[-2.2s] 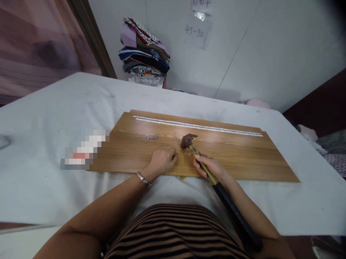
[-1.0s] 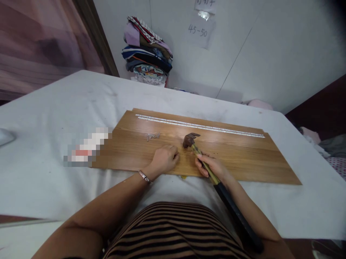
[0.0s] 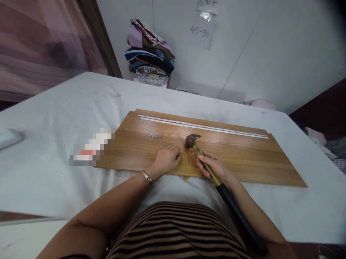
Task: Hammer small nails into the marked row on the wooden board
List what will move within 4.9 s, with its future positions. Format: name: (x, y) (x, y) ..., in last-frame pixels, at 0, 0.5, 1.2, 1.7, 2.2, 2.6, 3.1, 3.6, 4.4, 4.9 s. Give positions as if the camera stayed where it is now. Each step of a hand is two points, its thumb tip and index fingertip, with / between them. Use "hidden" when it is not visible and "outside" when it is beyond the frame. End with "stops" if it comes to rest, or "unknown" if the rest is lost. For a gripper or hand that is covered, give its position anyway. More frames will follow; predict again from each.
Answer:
left hand: (180, 155)/(177, 158) (179, 155)/(176, 158) (158, 137)/(158, 139) (157, 136)/(157, 138) (157, 137)/(157, 139) (160, 139)/(158, 140) (158, 138)/(158, 139) (162, 137)/(164, 134) (175, 148)/(174, 149) (176, 151)/(176, 152)
right hand: (198, 156)/(196, 158) (198, 156)/(195, 158) (198, 157)/(195, 159) (198, 157)/(195, 159) (199, 157)/(198, 160) (199, 156)/(196, 159) (199, 156)/(199, 161) (200, 156)/(200, 161) stops

